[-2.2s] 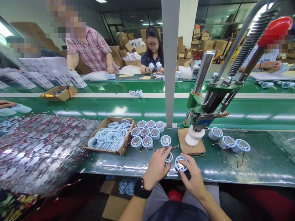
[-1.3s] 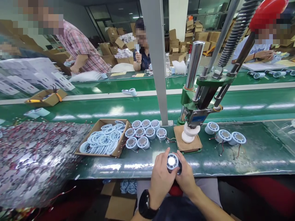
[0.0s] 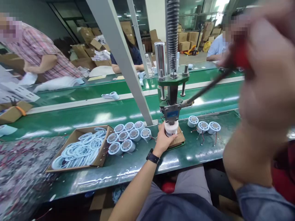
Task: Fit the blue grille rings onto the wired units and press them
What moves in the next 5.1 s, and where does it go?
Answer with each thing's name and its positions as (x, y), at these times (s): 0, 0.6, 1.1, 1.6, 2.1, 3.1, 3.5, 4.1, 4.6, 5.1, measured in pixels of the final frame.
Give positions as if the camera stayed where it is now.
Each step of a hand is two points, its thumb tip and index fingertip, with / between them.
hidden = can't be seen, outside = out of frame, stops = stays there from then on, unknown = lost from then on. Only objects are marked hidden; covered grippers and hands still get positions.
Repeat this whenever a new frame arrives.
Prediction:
light blue wired unit: (171, 130) (173, 129) (176, 127) (186, 130) (198, 133) stops
blue grille ring: (171, 126) (173, 126) (176, 123) hidden hidden hidden (199, 132) stops
press lever with red handle: hidden (228, 23) hidden hidden hidden hidden hidden (206, 16) hidden hidden
stack of blue grille rings: hidden hidden hidden (74, 151) (77, 144) (68, 151) (128, 168) (144, 178) (144, 180) (139, 173)
left hand: (176, 134)/(170, 122) (173, 137)/(169, 123) (152, 145)/(152, 134) (72, 145)/(67, 140) (78, 138)/(76, 134) (67, 144)/(71, 140) (123, 162)/(121, 154) (137, 165)/(140, 161) (130, 169)/(143, 157) (130, 165)/(136, 157)

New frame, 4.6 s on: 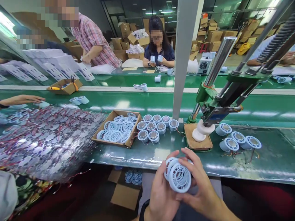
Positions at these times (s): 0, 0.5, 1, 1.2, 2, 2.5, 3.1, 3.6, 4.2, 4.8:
stack of blue grille rings: (178, 176) (170, 167) (171, 166) (159, 168) (114, 198) (130, 187) (137, 177) (140, 176) (73, 206) (123, 186)
blue grille ring: hidden hidden hidden hidden hidden hidden hidden (139, 177) (120, 213) hidden
left hand: (167, 161)/(177, 153) (163, 156)/(169, 151) (163, 155)/(169, 154) (150, 160)/(155, 155) (97, 194)/(110, 177) (108, 182)/(125, 168) (122, 166)/(136, 159) (131, 163)/(140, 162) (51, 206)/(68, 189) (105, 184)/(120, 172)
right hand: (174, 196)/(177, 161) (170, 180)/(172, 149) (171, 179)/(171, 152) (164, 178)/(165, 155) (131, 201)/(126, 180) (131, 202)/(125, 175) (132, 197)/(136, 165) (134, 196)/(137, 168) (128, 216)/(114, 200) (126, 197)/(114, 187)

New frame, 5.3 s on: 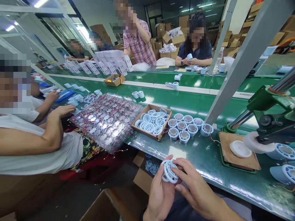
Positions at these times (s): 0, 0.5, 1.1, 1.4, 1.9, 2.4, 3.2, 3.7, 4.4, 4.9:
stack of blue grille rings: (170, 171) (171, 175) (168, 175) (170, 177) (171, 183) (170, 184) (171, 183) (167, 176) (120, 177) (160, 177)
blue grille ring: hidden (189, 169) (181, 173) (185, 175) (189, 182) (186, 181) (187, 183) (183, 175) (156, 193) hidden
left hand: (164, 163)/(171, 158) (167, 165)/(176, 159) (176, 172)/(171, 160) (180, 177)/(174, 164) (183, 183)/(176, 170) (184, 183)/(181, 179) (183, 185)/(181, 179) (175, 173)/(172, 164) (111, 172)/(123, 161) (154, 166)/(163, 160)
right hand: (175, 182)/(167, 171) (192, 160)/(185, 159) (185, 189)/(184, 158) (184, 191)/(184, 163) (187, 192)/(188, 169) (192, 181)/(186, 185) (193, 181)/(192, 188) (188, 173)/(180, 165) (153, 183)/(153, 182) (181, 196)/(174, 178)

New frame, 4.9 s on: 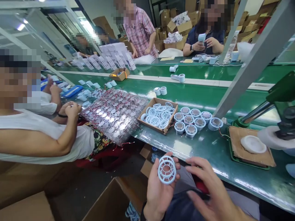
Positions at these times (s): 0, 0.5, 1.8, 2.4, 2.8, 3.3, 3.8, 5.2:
stack of blue grille rings: (167, 170) (185, 173) (194, 179) hidden hidden hidden hidden hidden
blue grille ring: hidden (186, 175) (195, 182) (207, 153) (198, 147) (199, 147) (194, 144) (189, 145)
blue grille ring: hidden hidden (195, 173) (189, 170) (189, 169) (188, 160) (180, 147) hidden
left hand: (160, 159)/(170, 154) (172, 159)/(185, 154) (186, 165)/(196, 161) (176, 156)/(194, 154) (173, 155)/(191, 151) (187, 153)/(187, 151) (180, 140)/(179, 139) unknown
right hand: (189, 190)/(182, 173) (188, 187)/(184, 161) (192, 191)/(197, 169) (208, 158)/(210, 147) (203, 153)/(203, 143) (202, 152)/(199, 146) (195, 149)/(192, 143) (191, 151)/(184, 146)

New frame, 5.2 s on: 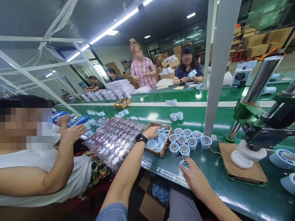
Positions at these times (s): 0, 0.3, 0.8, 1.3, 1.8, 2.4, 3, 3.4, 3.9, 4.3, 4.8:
stack of blue grille rings: hidden (155, 126) (180, 178) (185, 188) (188, 191) (189, 194) (191, 194) (189, 195) (188, 195) (187, 191) (187, 193)
right hand: (186, 172)/(180, 167) (188, 172)/(180, 165) (187, 167)/(180, 160) (187, 200)/(183, 168) (191, 218)/(188, 178) outside/(189, 182) outside/(193, 181) (191, 216)/(188, 190) (190, 216)/(191, 179) (189, 216)/(187, 180) outside/(185, 185)

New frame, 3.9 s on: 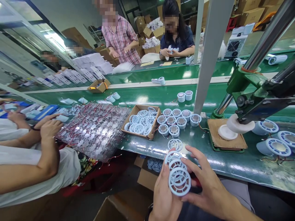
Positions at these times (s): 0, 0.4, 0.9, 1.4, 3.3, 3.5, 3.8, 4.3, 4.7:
stack of blue grille rings: (178, 175) (177, 171) (177, 173) (177, 177) (173, 165) (172, 162) (168, 161) (174, 163) (169, 168)
light blue wired unit: (181, 97) (181, 97) (181, 97) (181, 97) hidden hidden hidden (239, 182) (192, 144)
light blue wired unit: (189, 95) (189, 95) (189, 95) (189, 95) hidden hidden hidden (258, 189) (196, 135)
left hand: (167, 162)/(171, 153) (167, 159)/(173, 154) (168, 160)/(174, 157) (169, 164)/(176, 160) (166, 156)/(173, 144) (164, 155)/(171, 143) (158, 153)/(168, 142) (165, 155)/(174, 143) (161, 159)/(169, 146)
right hand: (180, 193)/(181, 161) (179, 195)/(177, 162) (177, 201)/(174, 166) (177, 202)/(179, 175) unknown

